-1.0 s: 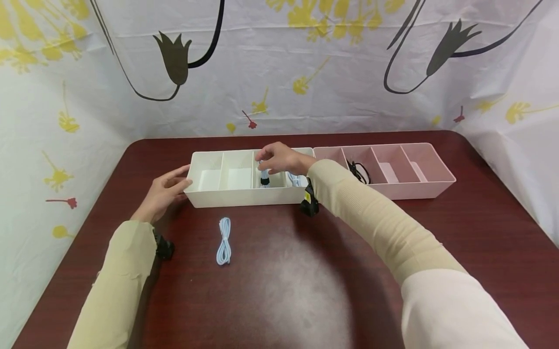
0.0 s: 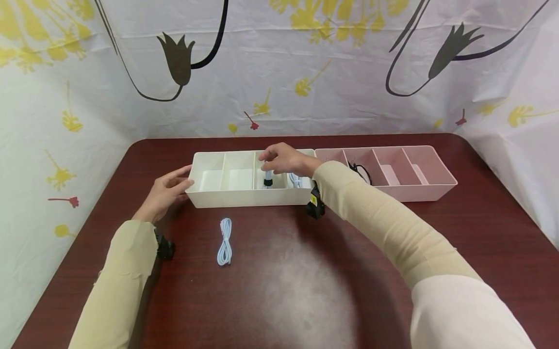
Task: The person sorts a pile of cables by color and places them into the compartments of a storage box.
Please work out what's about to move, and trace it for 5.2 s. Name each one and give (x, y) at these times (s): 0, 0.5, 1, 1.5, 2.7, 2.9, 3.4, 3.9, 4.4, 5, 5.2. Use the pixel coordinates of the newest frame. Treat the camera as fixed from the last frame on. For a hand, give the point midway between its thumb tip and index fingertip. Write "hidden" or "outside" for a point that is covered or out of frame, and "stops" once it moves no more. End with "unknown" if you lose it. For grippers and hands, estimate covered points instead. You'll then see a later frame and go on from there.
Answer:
right hand: (266, 164) (267, 161) (268, 154) (266, 158) (243, 198) (239, 205) (234, 217) (235, 221) (233, 225) (228, 226) (227, 226)

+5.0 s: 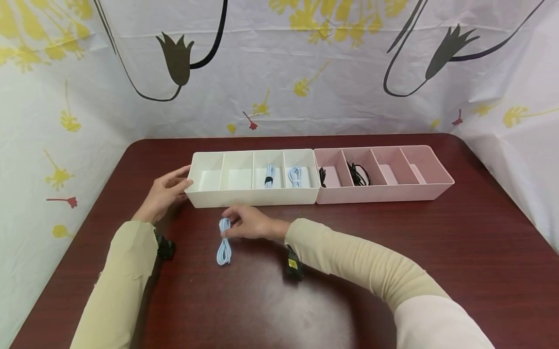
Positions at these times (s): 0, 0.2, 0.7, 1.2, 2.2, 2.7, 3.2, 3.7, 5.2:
light blue coiled cable: (224, 241) (224, 241) (225, 241) (226, 242) (226, 243) (228, 245) (231, 244) (236, 244) (249, 229)
right hand: (227, 226) (227, 226) (228, 228) (229, 229) (229, 228) (230, 229) (231, 230) (234, 231) (245, 215)

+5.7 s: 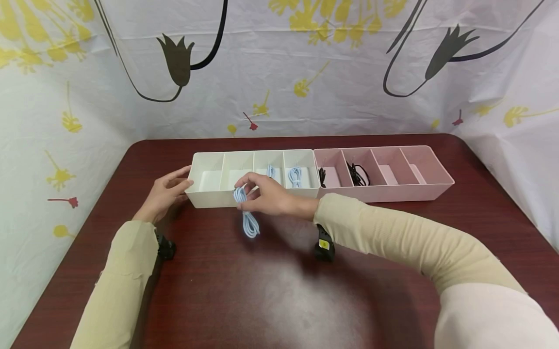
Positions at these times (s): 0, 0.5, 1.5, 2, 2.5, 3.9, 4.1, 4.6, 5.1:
light blue coiled cable: (246, 212) (243, 193) (241, 173) (243, 162) (240, 163) (237, 173) stops
right hand: (242, 199) (241, 180) (239, 159) (241, 149) (238, 149) (235, 165) stops

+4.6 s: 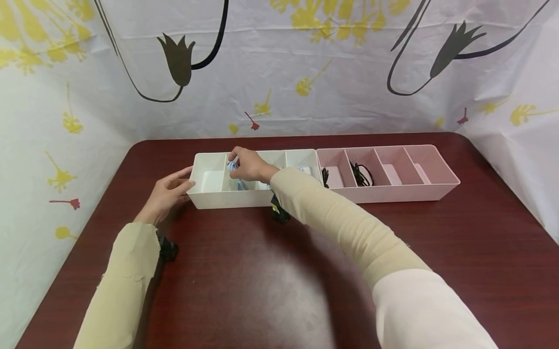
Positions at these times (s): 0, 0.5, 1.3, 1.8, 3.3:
right hand: (235, 168) (237, 166) (239, 162) (241, 162) (280, 188)

